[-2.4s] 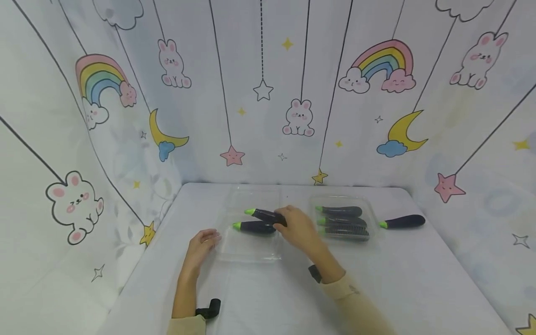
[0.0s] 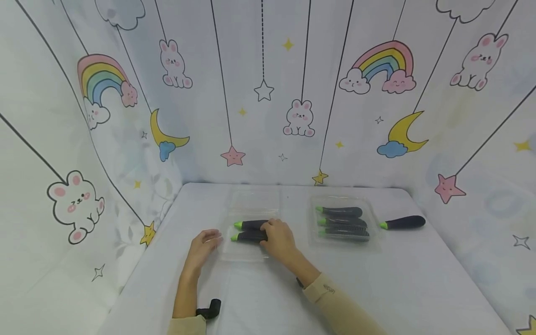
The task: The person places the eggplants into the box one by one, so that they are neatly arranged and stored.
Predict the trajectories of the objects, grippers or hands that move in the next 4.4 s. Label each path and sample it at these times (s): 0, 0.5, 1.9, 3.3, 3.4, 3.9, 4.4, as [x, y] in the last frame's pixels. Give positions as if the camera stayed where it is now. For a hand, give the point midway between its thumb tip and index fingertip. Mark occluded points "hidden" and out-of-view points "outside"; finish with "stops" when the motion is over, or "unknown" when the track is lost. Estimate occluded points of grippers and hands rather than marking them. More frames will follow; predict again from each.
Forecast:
right hand: [263, 237] [264, 236] [301, 223] [345, 217] [348, 217] [361, 217] [373, 214]

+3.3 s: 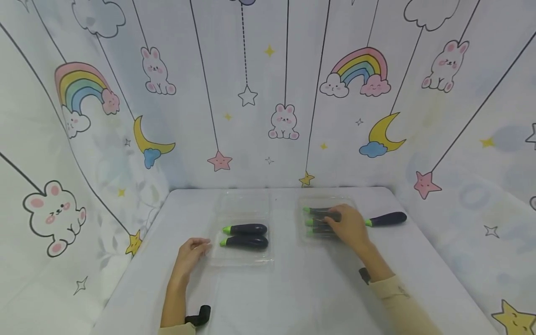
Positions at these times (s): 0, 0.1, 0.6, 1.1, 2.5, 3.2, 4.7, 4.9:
dark purple eggplant with green stem: [386, 220] [386, 220] [386, 220] [386, 220] [385, 221] [386, 220] [384, 208] [379, 204]
right hand: [330, 216] [333, 216] [345, 215] [356, 211] [390, 217] [392, 221] [391, 209] [386, 206]

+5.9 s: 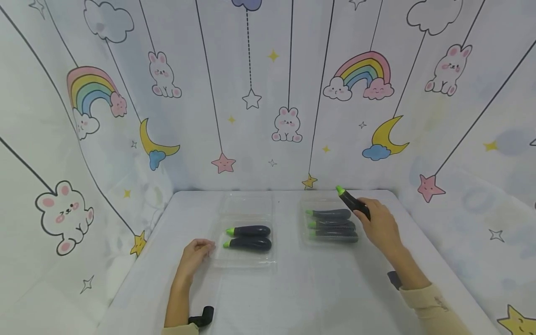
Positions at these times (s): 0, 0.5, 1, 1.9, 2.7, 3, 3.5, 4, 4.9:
dark purple eggplant with green stem: [354, 204] [340, 206] [329, 208] [303, 209] [282, 215] [273, 217] [261, 222] [249, 230] [243, 245]
right hand: [361, 206] [346, 208] [334, 209] [306, 212] [285, 216] [276, 218] [264, 223] [252, 232] [247, 248]

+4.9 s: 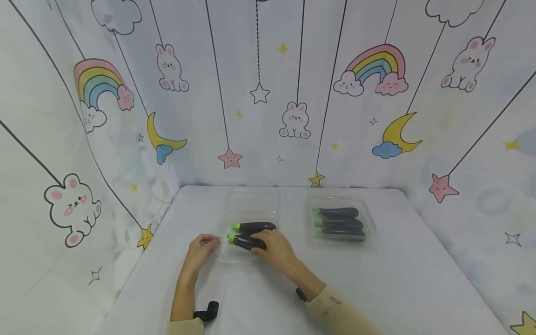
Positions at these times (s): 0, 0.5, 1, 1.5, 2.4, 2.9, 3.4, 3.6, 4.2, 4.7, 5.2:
left hand: [218, 240] [218, 240] [219, 241] [217, 238] [216, 211] [223, 213] stops
right hand: [252, 245] [254, 248] [256, 247] [265, 230] [284, 208] [286, 212] stops

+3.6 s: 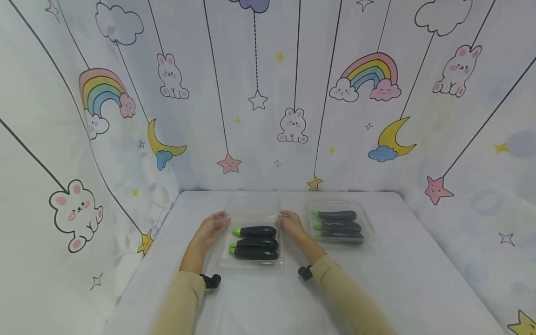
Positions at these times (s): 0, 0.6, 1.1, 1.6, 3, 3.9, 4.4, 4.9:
left hand: [224, 217] [224, 217] [223, 216] [224, 216] [222, 223] [214, 236] [212, 248] [215, 256]
right hand: [281, 218] [280, 216] [279, 217] [282, 218] [282, 223] [286, 239] [284, 257] [284, 262]

